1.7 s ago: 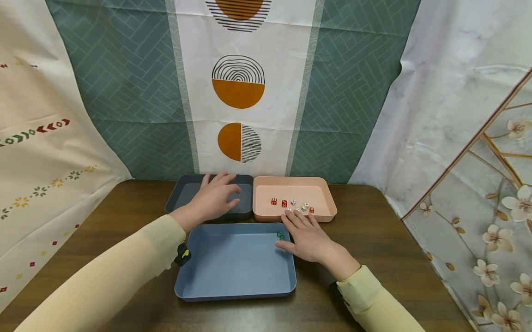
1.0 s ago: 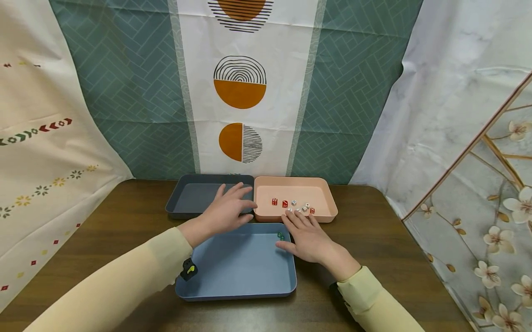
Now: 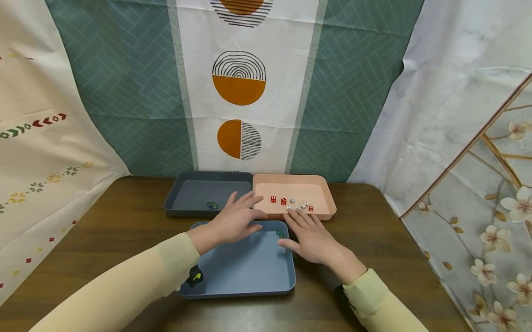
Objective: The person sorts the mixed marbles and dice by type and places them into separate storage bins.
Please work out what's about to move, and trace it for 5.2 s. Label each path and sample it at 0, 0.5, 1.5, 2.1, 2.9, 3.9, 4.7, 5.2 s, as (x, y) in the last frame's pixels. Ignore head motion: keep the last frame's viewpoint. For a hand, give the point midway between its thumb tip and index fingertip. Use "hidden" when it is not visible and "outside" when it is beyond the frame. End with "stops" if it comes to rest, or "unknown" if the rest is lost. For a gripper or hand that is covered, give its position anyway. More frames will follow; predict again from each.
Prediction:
green glass marble: (278, 231) (278, 231) (278, 231) (278, 235) (280, 236) (280, 236) (273, 230) (260, 220)
left hand: (261, 225) (269, 232) (274, 236) (276, 238) (278, 240) (278, 241) (270, 233) (257, 223)

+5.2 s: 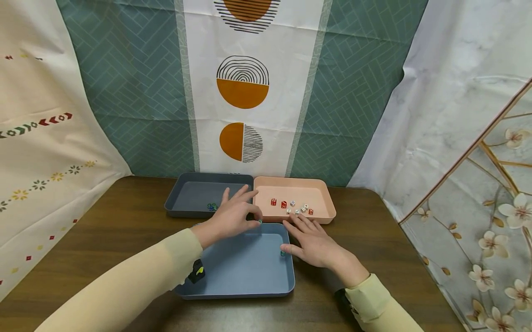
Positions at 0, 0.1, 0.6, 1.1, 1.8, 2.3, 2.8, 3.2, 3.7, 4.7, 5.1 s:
green glass marble: (261, 221) (257, 218) (237, 203) (221, 195) (212, 186) (210, 183) (209, 181) hidden hidden hidden hidden
left hand: (257, 225) (254, 222) (234, 207) (217, 198) (209, 188) (208, 185) (206, 181) (200, 181) (195, 178) (228, 205) (240, 221)

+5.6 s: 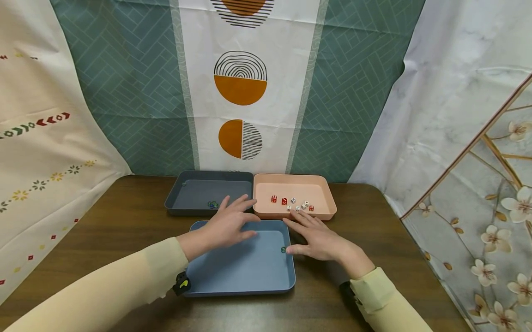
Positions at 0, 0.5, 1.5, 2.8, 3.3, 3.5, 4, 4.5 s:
teal glass marble: (283, 250) (283, 250) (283, 250) (282, 247) (283, 247) (282, 247) (277, 244) (264, 231)
left hand: (255, 230) (270, 242) (280, 251) (280, 254) (280, 253) (280, 253) (275, 248) (261, 234)

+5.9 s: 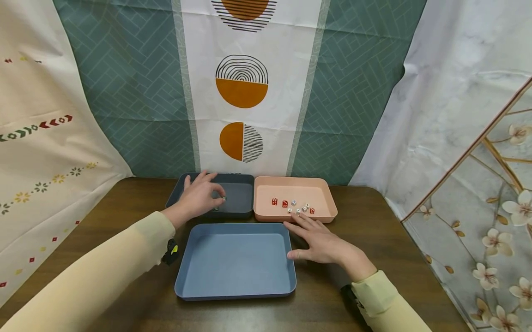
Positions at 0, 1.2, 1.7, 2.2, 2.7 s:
teal glass marble: (224, 198) (212, 189) (210, 186) hidden hidden
left hand: (221, 202) (208, 191) (206, 186) (199, 185) (196, 189)

